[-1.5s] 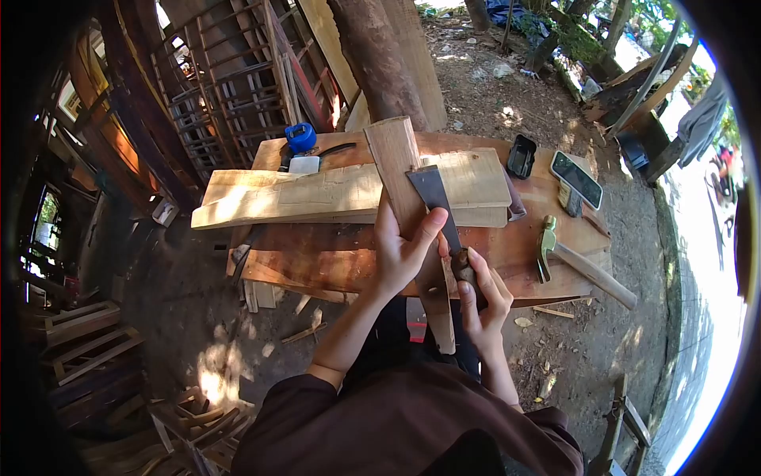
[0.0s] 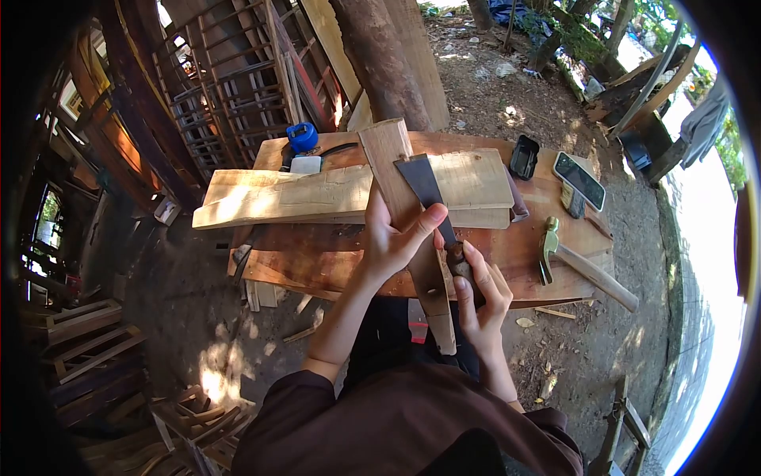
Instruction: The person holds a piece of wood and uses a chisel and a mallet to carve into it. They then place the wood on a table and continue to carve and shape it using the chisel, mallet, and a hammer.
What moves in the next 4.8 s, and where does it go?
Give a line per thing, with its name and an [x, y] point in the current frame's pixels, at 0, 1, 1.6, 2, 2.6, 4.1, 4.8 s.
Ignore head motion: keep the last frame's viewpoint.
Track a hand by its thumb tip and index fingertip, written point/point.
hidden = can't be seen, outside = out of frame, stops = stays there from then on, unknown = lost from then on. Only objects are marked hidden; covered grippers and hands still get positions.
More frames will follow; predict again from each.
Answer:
curved wooden piece with a knot: [410, 226] [415, 246] [414, 240] [415, 239] [418, 236] [286, 289] [332, 269]
chisel with a wooden handle: [449, 238] [446, 236] [441, 222] [439, 217] [499, 234] [455, 285] [478, 277]
left hand: [442, 210]/[416, 168] [433, 197]/[402, 152] [429, 183]/[400, 146] [420, 173]/[402, 152] [387, 213]/[421, 202] [173, 315]/[188, 292] [201, 277]/[223, 279]
right hand: [457, 279]/[468, 244] [458, 284]/[471, 245] [454, 264]/[465, 229] [450, 259]/[462, 222] [503, 271]/[510, 242] [458, 325]/[470, 291] [489, 317]/[486, 288]

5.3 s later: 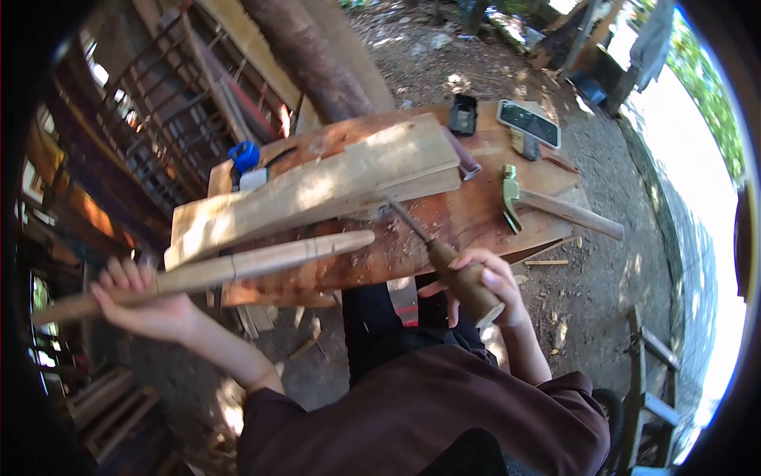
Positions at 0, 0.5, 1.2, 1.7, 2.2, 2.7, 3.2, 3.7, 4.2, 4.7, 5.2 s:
curved wooden piece with a knot: [220, 270] [261, 179] [265, 192] [242, 190] [250, 196] [248, 183] hidden hidden hidden hidden hidden
chisel with a wooden handle: [442, 256] [439, 238] [378, 191] [311, 208] [357, 205] [364, 196] [331, 214] [354, 215] [371, 210] [390, 211] [364, 214]
left hand: [92, 286]/[113, 287] [155, 25]/[192, 58] [182, 73]/[215, 97] [129, 98]/[156, 109] [80, 120]/[150, 100] [105, 108]/[132, 116] unknown
right hand: [487, 273]/[454, 263] [437, 268]/[441, 218] [338, 220]/[352, 184] [272, 256]/[283, 201] [279, 256]/[293, 208] [295, 248]/[309, 200] [283, 258]/[295, 208] [304, 246]/[330, 218] [293, 250]/[310, 202] [319, 243]/[338, 216] [303, 253]/[318, 208]

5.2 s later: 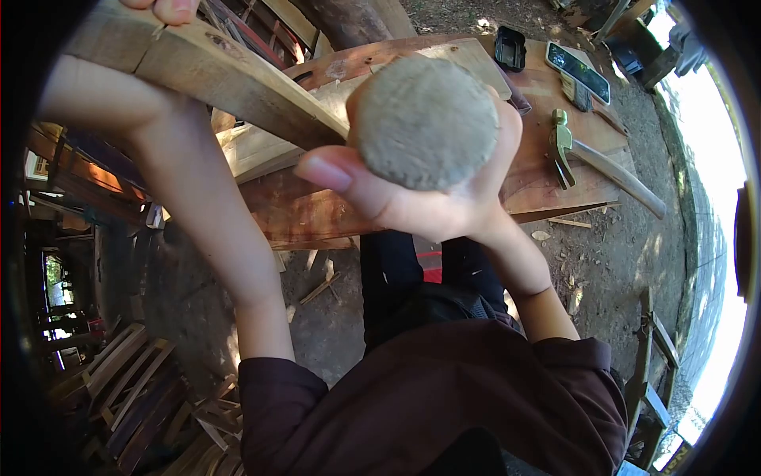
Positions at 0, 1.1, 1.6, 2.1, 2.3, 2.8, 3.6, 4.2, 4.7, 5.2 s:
curved wooden piece with a knot: hidden hidden hidden [248, 80] [240, 72] [263, 70] hidden hidden hidden hidden
chisel with a wooden handle: [426, 125] [471, 131] [444, 135] [495, 148] [402, 110] [492, 99] [468, 112] [475, 120] [477, 98] [451, 119]
right hand: [315, 187]/[344, 110] [359, 184]/[385, 133] [363, 165]/[385, 132] [346, 203]/[398, 109] [318, 199]/[394, 138] [381, 134]/[412, 103] [362, 162]/[383, 112] [374, 165]/[391, 122] [402, 112]/[414, 109] [376, 147]/[395, 122]

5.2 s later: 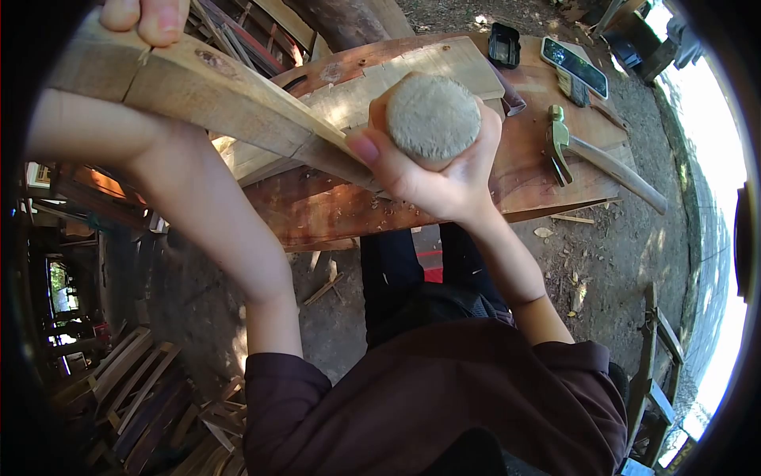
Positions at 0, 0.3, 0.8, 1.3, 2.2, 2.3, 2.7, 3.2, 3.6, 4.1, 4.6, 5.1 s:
curved wooden piece with a knot: hidden hidden hidden hidden hidden [236, 80] [235, 83] [222, 91] [206, 72] [238, 99] [239, 91] [229, 90]
chisel with a wooden handle: [432, 123] [457, 167] [419, 150] [456, 144] [542, 107] [501, 75] [499, 45] [481, 70] [399, 28] [388, 46] [479, 31] [366, 83]
right hand: [358, 154]/[375, 128] [360, 189]/[377, 152] [358, 172]/[377, 153] [361, 167]/[377, 123] [391, 122]/[421, 82] [366, 117]/[408, 83] [323, 74]/[357, 50] [298, 119]/[336, 43] [284, 86]/outside [284, 99]/[328, 5] [283, 139]/outside [287, 160]/[332, 37]

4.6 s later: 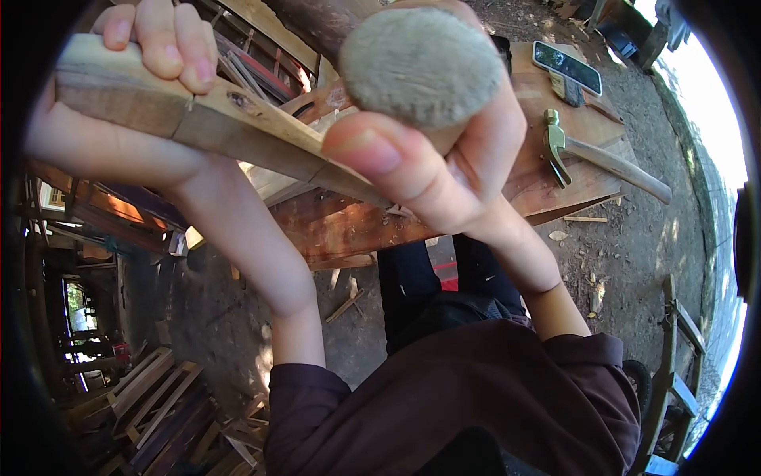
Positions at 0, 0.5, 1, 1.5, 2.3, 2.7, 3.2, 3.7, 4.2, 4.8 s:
curved wooden piece with a knot: [256, 133] [249, 137] [253, 137] [267, 130] [247, 172] [236, 263] [309, 246] [343, 253] [366, 241] [393, 227]
chisel with a wooden handle: [421, 83] [354, 126] [372, 131] [389, 145] [389, 157] [538, 177] [561, 220] [561, 232] [583, 222] [469, 250]
right hand: [294, 181]/[368, 50] [299, 190]/[324, 91] [322, 189]/[352, 102] [344, 221]/[358, 100] [365, 222]/[369, 125] [609, 207]/[574, 132] [640, 270]/[622, 207] [605, 265]/[607, 229] [626, 236]/[611, 224] [521, 247]/[502, 241]

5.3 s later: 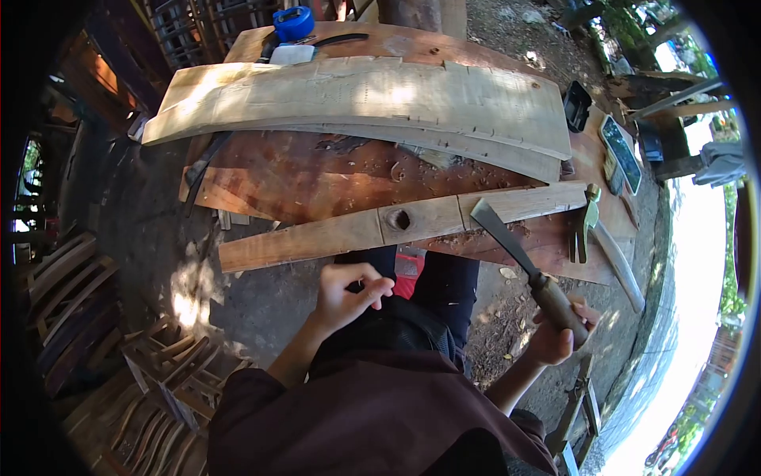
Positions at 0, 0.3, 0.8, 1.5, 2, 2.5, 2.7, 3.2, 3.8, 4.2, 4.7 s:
curved wooden piece with a knot: [410, 220] [410, 220] [401, 198] [393, 189] [395, 188] [409, 191] [407, 190] [408, 189] [422, 194] stops
chisel with a wooden handle: [536, 280] [561, 289] [537, 286] [542, 298] [551, 291] [583, 273] [570, 284] [620, 280] [612, 301] [598, 318] [564, 329]
left hand: [387, 285]/[381, 287] [378, 257]/[352, 215] [358, 225]/[342, 179] [350, 207]/[332, 163] [352, 207]/[333, 164] [361, 209]/[343, 166] [360, 208]/[341, 165] [360, 209]/[340, 168] [533, 402]/[613, 189] [641, 334]/[658, 325] [599, 334]/[589, 322]
right hand: [572, 334]/[583, 302] [593, 340]/[602, 313] [579, 335]/[605, 310] [525, 395]/[612, 357] [535, 401]/[629, 337] [609, 325]/[617, 309] [595, 350]/[596, 340] [624, 241]/[627, 246] [592, 255]/[615, 254] [533, 313]/[580, 256] [611, 266]/[622, 239]

